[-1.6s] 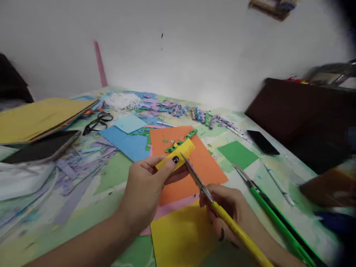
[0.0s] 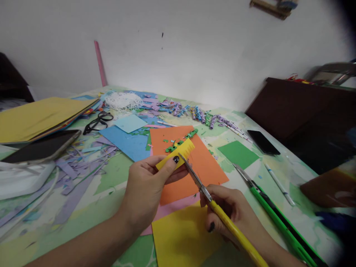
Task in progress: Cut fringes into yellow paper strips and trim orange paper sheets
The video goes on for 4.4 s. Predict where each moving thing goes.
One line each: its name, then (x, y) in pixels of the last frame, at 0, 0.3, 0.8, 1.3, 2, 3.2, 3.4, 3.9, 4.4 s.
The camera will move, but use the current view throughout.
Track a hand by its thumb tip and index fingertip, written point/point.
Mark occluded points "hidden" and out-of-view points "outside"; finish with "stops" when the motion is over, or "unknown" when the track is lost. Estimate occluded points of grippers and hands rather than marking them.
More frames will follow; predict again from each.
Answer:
left hand: (180, 156)/(182, 159) (179, 154)/(182, 157) (176, 153)/(177, 153) (177, 152)/(174, 157) (180, 156)/(176, 161) stops
right hand: (196, 227)/(208, 216) (196, 229)/(208, 214) (203, 228)/(209, 212) (210, 235)/(210, 215) (205, 234)/(213, 216) (198, 228)/(209, 215) (202, 232)/(209, 215) (198, 231)/(211, 215) (196, 231)/(208, 214)

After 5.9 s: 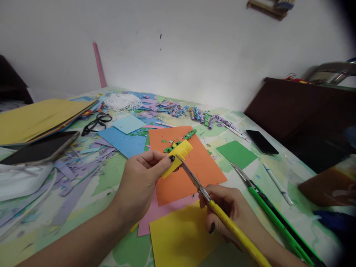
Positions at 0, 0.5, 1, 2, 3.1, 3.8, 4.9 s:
right hand: (194, 228)/(208, 217) (193, 228)/(206, 215) (201, 235)/(203, 213) (194, 226)/(206, 216) (194, 229)/(208, 217) (192, 227)/(209, 215) (199, 234)/(208, 214)

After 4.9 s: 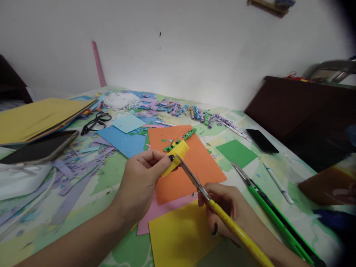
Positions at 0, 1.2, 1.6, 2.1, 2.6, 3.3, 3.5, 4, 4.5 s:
right hand: (197, 233)/(207, 213) (191, 225)/(211, 215) (193, 224)/(212, 216) (193, 225)/(210, 216) (191, 226)/(211, 216) (197, 231)/(209, 215) (197, 230)/(209, 214) (200, 236)/(207, 217) (193, 229)/(207, 215)

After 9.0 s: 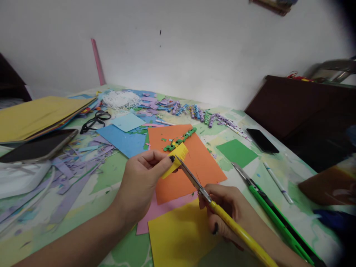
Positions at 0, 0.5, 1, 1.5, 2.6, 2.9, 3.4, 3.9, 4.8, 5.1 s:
yellow paper strip: (175, 159) (176, 158) (175, 158) (176, 158) (175, 158) (176, 158) (176, 159) (172, 149) (199, 181) (203, 190)
scissors with yellow and red handles: (212, 204) (212, 204) (212, 204) (213, 204) (212, 203) (212, 204) (213, 204) (217, 201) (226, 167) (232, 182)
left hand: (176, 157)/(173, 163) (177, 157)/(173, 162) (176, 156)/(172, 163) (178, 157)/(173, 163) (177, 156)/(173, 163) (177, 157)/(173, 164) (177, 157)/(173, 162) (170, 149)/(166, 152) (195, 189)/(180, 184) (199, 193)/(182, 183)
right hand: (198, 230)/(211, 219) (199, 230)/(211, 219) (196, 225)/(210, 217) (198, 227)/(209, 217) (197, 225)/(210, 215) (194, 223)/(212, 217) (196, 226)/(212, 218) (206, 225)/(210, 213) (217, 175)/(217, 162) (221, 203)/(220, 173)

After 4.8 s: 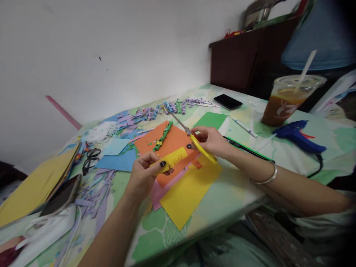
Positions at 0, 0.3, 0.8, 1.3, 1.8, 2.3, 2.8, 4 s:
yellow paper strip: (175, 157) (175, 160) (178, 162) (174, 157) (159, 144) (159, 144) (158, 142) (153, 148)
scissors with yellow and red handles: (193, 138) (191, 146) (192, 143) (194, 142) (195, 140) (199, 133) (193, 144) (190, 165)
left hand: (168, 162)/(159, 165) (171, 163)/(161, 164) (174, 164)/(171, 159) (168, 159)/(167, 159) (155, 150)/(154, 149) (157, 152)/(155, 149) (153, 149)/(152, 150) (153, 149)/(150, 154)
right hand: (188, 147)/(188, 138) (186, 162)/(185, 145) (187, 155)/(186, 144) (190, 154)/(188, 145) (191, 149)/(188, 144) (196, 137)/(194, 135) (196, 156)/(186, 146) (185, 179)/(192, 173)

